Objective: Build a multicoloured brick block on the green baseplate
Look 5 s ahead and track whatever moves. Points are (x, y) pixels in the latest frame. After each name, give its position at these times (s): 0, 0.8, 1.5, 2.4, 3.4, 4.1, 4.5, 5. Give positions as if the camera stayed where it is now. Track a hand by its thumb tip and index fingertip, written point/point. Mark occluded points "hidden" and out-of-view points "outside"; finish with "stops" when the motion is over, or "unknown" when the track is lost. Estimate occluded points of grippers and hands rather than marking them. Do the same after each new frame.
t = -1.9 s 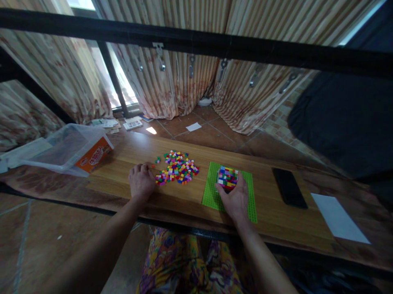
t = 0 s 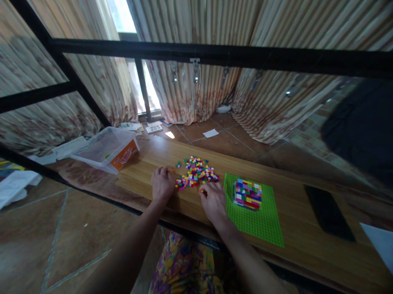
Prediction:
small orange-yellow brick: (202, 191) (227, 225) (259, 210) (244, 197) (253, 190) (250, 188) hidden hidden
left hand: (168, 172)/(169, 168) (226, 231)/(224, 235) (213, 205)/(211, 205) (199, 192)/(200, 189) stops
right hand: (201, 191)/(199, 193) (230, 230)/(226, 225) (262, 214)/(258, 211) (248, 201)/(242, 197) (257, 195)/(252, 187) (254, 195)/(248, 187) (257, 196)/(253, 187) (207, 193)/(203, 190)

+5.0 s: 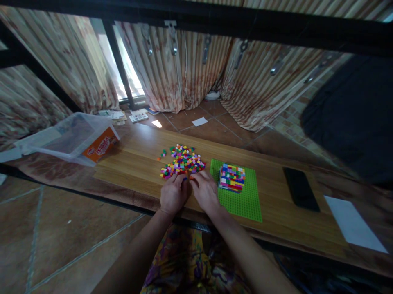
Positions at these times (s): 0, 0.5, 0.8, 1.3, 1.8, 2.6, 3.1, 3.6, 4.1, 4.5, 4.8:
small orange brick: hidden (191, 179) (194, 180) (240, 178) (237, 174) hidden hidden hidden hidden hidden hidden
right hand: (192, 180)/(189, 178) (194, 180)/(190, 182) (197, 181)/(192, 181) (243, 181)/(237, 179) (240, 179)/(234, 172) (245, 182)/(241, 177) (242, 184)/(235, 178) (245, 184)/(239, 177) (232, 199)/(226, 194) (226, 202)/(220, 197) (219, 205)/(213, 200)

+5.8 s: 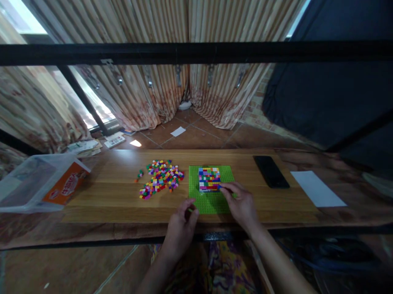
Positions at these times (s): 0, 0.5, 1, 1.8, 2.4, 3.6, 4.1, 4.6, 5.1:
pile of loose multicoloured bricks: (161, 177) (161, 177) (161, 177) (161, 177) (161, 177) (161, 185) stops
small blue brick: (219, 186) (216, 177) (219, 174) hidden hidden hidden hidden hidden hidden
left hand: (197, 211)/(197, 202) (210, 194)/(212, 179) (215, 193)/(217, 177) (210, 190)/(217, 178) (147, 196)/(137, 186) (154, 165)/(159, 163) (148, 172)/(156, 168) (148, 173)/(151, 167) (142, 170)/(145, 166)
right hand: (221, 189)/(218, 187) (219, 179)/(214, 177) (221, 174)/(219, 173) (219, 175)/(217, 175) (177, 193)/(176, 182) (158, 162)/(155, 162) (163, 173)/(158, 169) (163, 175)/(156, 173) (166, 177)/(158, 176)

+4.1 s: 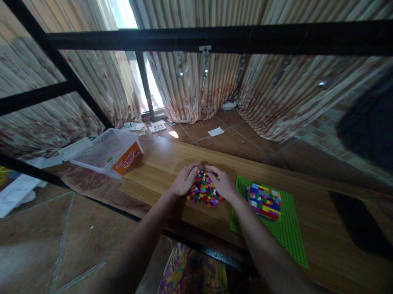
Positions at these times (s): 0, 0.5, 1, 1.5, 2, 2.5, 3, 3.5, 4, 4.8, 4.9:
small yellow brick: hidden hidden hidden hidden (247, 221) (299, 227) (284, 205) (278, 204) (280, 197) (278, 199) hidden
left hand: (197, 168)/(202, 166) (196, 169)/(197, 163) (190, 164)/(192, 161) (193, 165)/(193, 162) (193, 165)/(193, 162) (194, 165)/(193, 162) stops
right hand: (208, 173)/(203, 167) (206, 175)/(200, 170) (210, 178)/(202, 174) (212, 173)/(204, 167) (254, 223)/(247, 214) (303, 229)/(297, 222) (287, 206)/(281, 206) (278, 205)/(278, 204) (283, 196)/(277, 197) (283, 198)/(280, 196) (279, 203)/(290, 196)

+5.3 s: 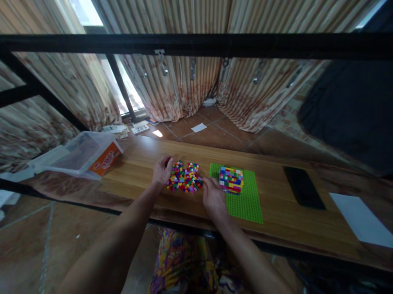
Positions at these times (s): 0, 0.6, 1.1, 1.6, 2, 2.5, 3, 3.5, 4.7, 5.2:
small blue brick: hidden hidden (203, 180) (207, 199) (214, 220) (235, 292) outside hidden hidden hidden
small pink brick: hidden hidden (206, 182) (211, 200) (219, 220) (242, 291) outside (185, 206) (193, 197) hidden
left hand: (172, 160)/(173, 158) (172, 160)/(173, 158) (161, 156)/(163, 153) (215, 203)/(214, 200) (228, 223)/(220, 220) outside outside (189, 208)/(188, 206) (197, 200)/(197, 205) (187, 200)/(187, 203)
right hand: (205, 185)/(198, 180) (198, 181)/(194, 182) (208, 183)/(205, 178) (219, 200)/(216, 194) (227, 220)/(221, 221) outside outside (209, 204)/(205, 206) (194, 198)/(192, 199) (200, 191)/(199, 192)

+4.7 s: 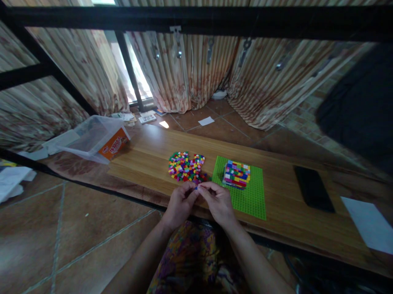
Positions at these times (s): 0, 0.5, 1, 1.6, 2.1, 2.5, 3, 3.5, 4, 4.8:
small red brick: hidden hidden hidden hidden hidden (185, 176) (199, 203) (186, 183) (190, 183) hidden
left hand: (202, 190)/(201, 194) (191, 189)/(191, 192) (181, 186)/(181, 185) (169, 176)/(172, 172) (171, 173)/(171, 173) (186, 179)/(185, 176) (203, 204)/(199, 206) (187, 183)/(185, 182) (193, 186)/(194, 184) (171, 173)/(171, 175)
right hand: (199, 187)/(197, 188) (205, 182)/(204, 183) (203, 173)/(201, 171) (190, 168)/(186, 167) (186, 167)/(182, 168) (186, 173)/(182, 175) (201, 198)/(198, 202) (192, 172)/(188, 172) (191, 185)/(189, 184) (196, 172)/(193, 174)

